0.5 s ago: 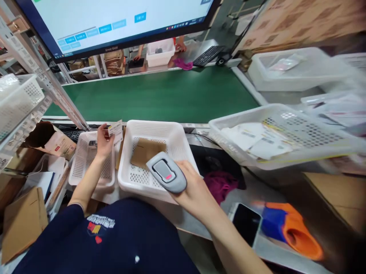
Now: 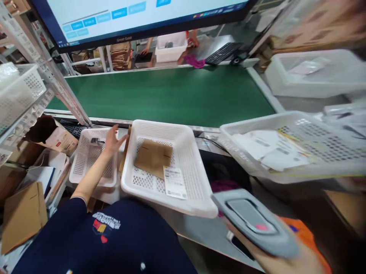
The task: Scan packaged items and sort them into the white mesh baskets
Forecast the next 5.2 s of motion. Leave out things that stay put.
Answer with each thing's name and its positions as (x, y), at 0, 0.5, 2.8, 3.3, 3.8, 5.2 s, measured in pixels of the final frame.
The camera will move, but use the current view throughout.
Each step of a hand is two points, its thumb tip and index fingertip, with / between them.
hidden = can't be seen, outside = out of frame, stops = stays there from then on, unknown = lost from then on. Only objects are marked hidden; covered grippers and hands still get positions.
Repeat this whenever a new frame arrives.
gray handheld barcode scanner: (199, 187) (221, 192) hidden (247, 152) (190, 172) hidden
black item in clear packet: (96, 142) (98, 137) hidden (99, 166) (96, 154) (124, 161)
left hand: (124, 137)/(116, 126) (99, 135)/(100, 138) unknown

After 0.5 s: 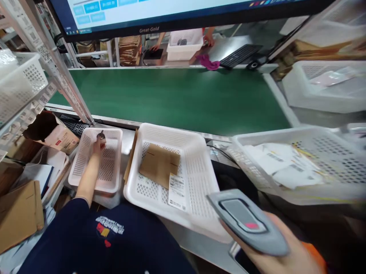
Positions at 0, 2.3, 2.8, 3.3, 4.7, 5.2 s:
gray handheld barcode scanner: (247, 221) hidden (284, 177) (205, 188) hidden hidden
black item in clear packet: (101, 138) hidden (103, 174) (100, 159) (135, 176) (116, 175)

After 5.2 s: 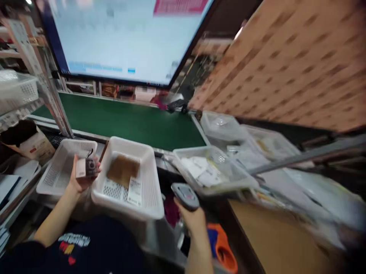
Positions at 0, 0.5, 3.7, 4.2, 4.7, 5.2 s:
black item in clear packet: (87, 167) (87, 169) hidden hidden (133, 188) (144, 202)
clear bubble wrap pouch: hidden hidden hidden hidden (37, 140) (132, 176)

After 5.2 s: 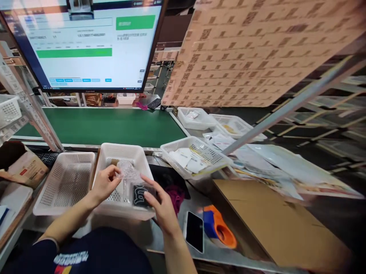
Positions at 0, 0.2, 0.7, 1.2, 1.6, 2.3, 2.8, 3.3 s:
black item in clear packet: (142, 196) (141, 198) (148, 190) (146, 178) (134, 177) (128, 173) (129, 178) (129, 184)
clear bubble wrap pouch: (127, 174) (129, 176) (131, 178) (137, 162) (127, 168) (119, 172) (120, 176) (131, 180)
left hand: (122, 177)/(121, 176) (131, 177)/(129, 182) (139, 187)/(140, 187) (124, 176)/(128, 173) (126, 178)/(130, 176) (132, 178)/(135, 179) (125, 173)/(127, 171) (130, 179)/(132, 169)
right hand: (141, 191)/(140, 176) (141, 199)/(152, 175) (145, 190)/(148, 173) (152, 177)/(153, 172) (141, 176)/(134, 176) (129, 177)/(133, 174) (123, 191)/(121, 177) (131, 176)/(126, 179)

